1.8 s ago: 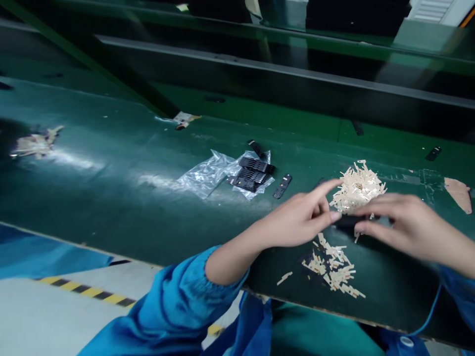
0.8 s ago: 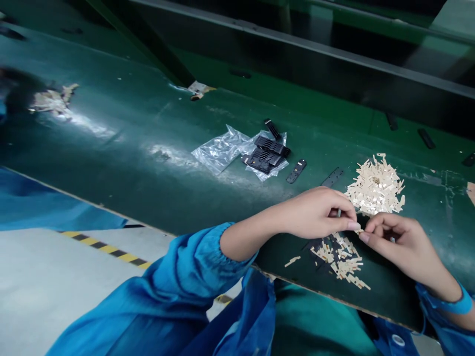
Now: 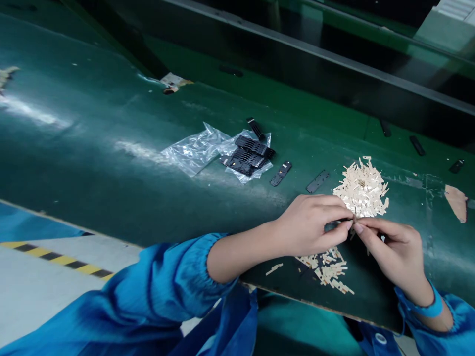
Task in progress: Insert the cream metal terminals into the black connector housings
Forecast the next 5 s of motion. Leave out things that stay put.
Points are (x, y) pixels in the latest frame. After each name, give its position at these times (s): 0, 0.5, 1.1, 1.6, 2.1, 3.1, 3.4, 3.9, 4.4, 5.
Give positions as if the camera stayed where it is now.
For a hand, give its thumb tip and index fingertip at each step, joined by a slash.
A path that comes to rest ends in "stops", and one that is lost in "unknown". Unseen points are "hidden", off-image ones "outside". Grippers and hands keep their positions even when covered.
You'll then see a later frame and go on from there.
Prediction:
small cream-backed terminal strip: (353, 223) (355, 222) (353, 224) (353, 224) (354, 224) (355, 227) (355, 220) (352, 227) (355, 212) (354, 228)
left hand: (349, 222)/(356, 225) (351, 224)/(355, 227) (347, 226)/(354, 231) (348, 226)/(349, 236) (347, 226)/(351, 234) (347, 229)/(354, 230) (345, 222)/(350, 225) (346, 232)/(349, 235) (348, 214)/(353, 216) (351, 233)/(352, 241)
right hand: (356, 229)/(352, 229) (358, 226)/(351, 230) (358, 229)/(352, 235) (357, 230)/(352, 234) (357, 229)/(352, 235) (361, 231)/(359, 240) (360, 226)/(359, 222) (357, 231)/(351, 238) (364, 219)/(365, 234) (357, 231)/(356, 238)

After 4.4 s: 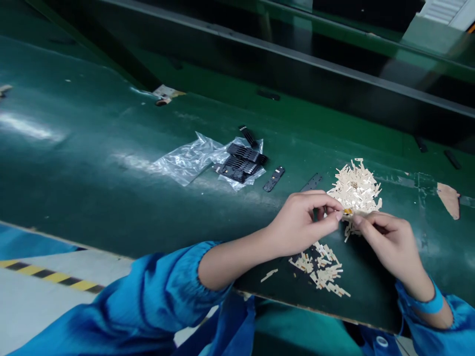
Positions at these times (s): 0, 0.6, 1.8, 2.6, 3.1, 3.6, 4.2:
small cream-backed terminal strip: (347, 214) (347, 230) (349, 232) (347, 223) (345, 232) (348, 230) (354, 231)
left hand: (339, 216)/(344, 218) (343, 236)/(345, 243) (342, 236)/(347, 244) (346, 218)/(351, 218) (342, 232)/(348, 232) (344, 232)/(348, 234) (354, 233)/(350, 234)
right hand: (357, 221)/(359, 235) (350, 233)/(350, 239) (354, 225)/(357, 241) (352, 232)/(345, 221) (351, 229)/(352, 234) (349, 229)/(354, 226) (352, 234)/(355, 238)

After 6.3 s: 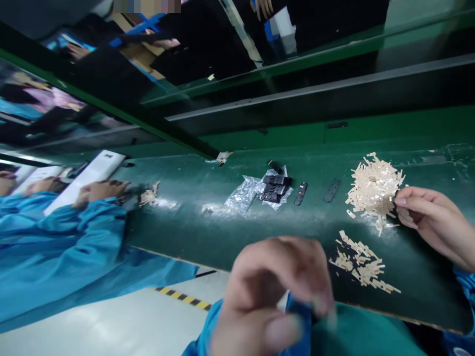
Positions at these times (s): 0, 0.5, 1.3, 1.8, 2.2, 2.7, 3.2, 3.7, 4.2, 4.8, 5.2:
flat black plastic housing: (332, 191) (332, 191) (332, 191) (332, 191) (332, 191) (332, 189) (355, 206) (347, 192) (346, 196) (350, 219) (348, 219)
small cream-backed terminal strip: (394, 201) (395, 199) (397, 199) (385, 211) (384, 212) (386, 205) (376, 209) (373, 214) (371, 223) (377, 234) (377, 234)
left hand: (333, 316)/(343, 281) (322, 282)/(316, 257) (359, 221)/(346, 221) (395, 207)/(377, 216) (391, 204)/(374, 216) (331, 195)/(326, 193) (360, 216)/(362, 192) (355, 203)/(354, 192) (358, 208)/(359, 203) (366, 240)/(369, 238) (367, 242)/(366, 238)
right hand: (394, 200)/(396, 207) (394, 202)/(398, 208) (395, 200)/(399, 205) (384, 212)/(386, 216) (383, 215)/(385, 219) (384, 207)/(387, 213) (375, 208)/(378, 208) (372, 215)/(376, 218) (374, 225)/(375, 227) (382, 236)/(378, 239) (380, 233)/(377, 238)

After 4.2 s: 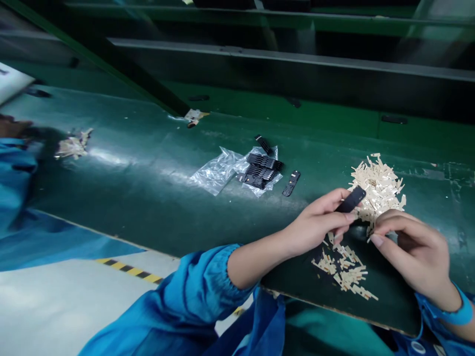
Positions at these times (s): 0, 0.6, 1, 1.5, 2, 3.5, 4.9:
flat black plastic housing: (350, 202) (338, 232) (332, 233) (348, 203) (363, 214) (370, 221) (371, 220)
small cream-backed terminal strip: (370, 235) (376, 250) (377, 249) (377, 229) (374, 222) (373, 222) hidden
left hand: (361, 218)/(361, 211) (369, 259)/(370, 255) (371, 263)/(369, 257) (357, 210)/(365, 220) (363, 226)/(369, 197) (361, 235)/(372, 209) (362, 235)/(372, 209)
right hand: (372, 236)/(375, 241) (380, 251)/(380, 257) (378, 248)/(379, 256) (376, 228)/(380, 231) (375, 221)/(377, 222) (374, 222)/(375, 226) (371, 222)/(374, 225)

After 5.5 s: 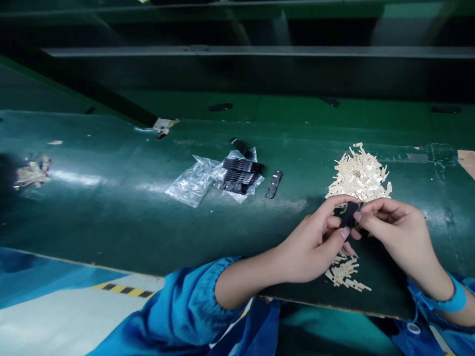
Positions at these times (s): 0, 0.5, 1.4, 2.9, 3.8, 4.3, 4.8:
flat black plastic housing: (348, 217) (347, 215) (348, 218) (348, 214) (344, 213) (347, 216) (346, 229)
left hand: (349, 232)/(356, 202) (348, 230)/(355, 202) (349, 234)/(356, 203) (346, 215)/(359, 199) (343, 210)/(351, 202) (346, 215)/(352, 207) (349, 238)/(362, 216)
right hand: (355, 216)/(359, 220) (353, 217)/(357, 222) (352, 220)/(360, 228) (354, 217)/(356, 225) (361, 217)/(364, 213) (364, 214)/(367, 221) (349, 253)/(356, 261)

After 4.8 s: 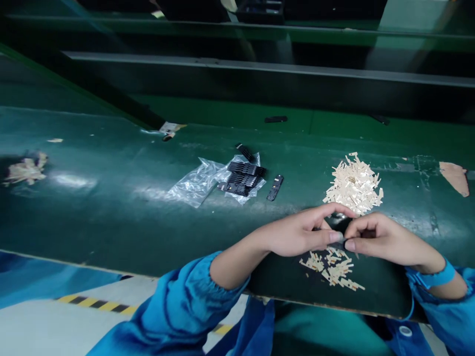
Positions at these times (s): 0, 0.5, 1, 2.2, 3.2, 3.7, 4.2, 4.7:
small cream-backed terminal strip: hidden hidden hidden (351, 216) (344, 226) stops
left hand: (345, 235)/(356, 217) (328, 202)/(332, 196) (326, 251)/(328, 243) (339, 260)/(329, 253) (342, 219)/(335, 217) (335, 222)/(345, 222) (328, 207)/(327, 210) (342, 223)/(343, 228)
right hand: (344, 249)/(351, 258) (373, 189)/(371, 186) (341, 250)/(334, 245) (350, 216)/(352, 222) (347, 229)/(344, 235) (348, 222)/(345, 226) (350, 226)/(348, 232) (349, 226)/(348, 236)

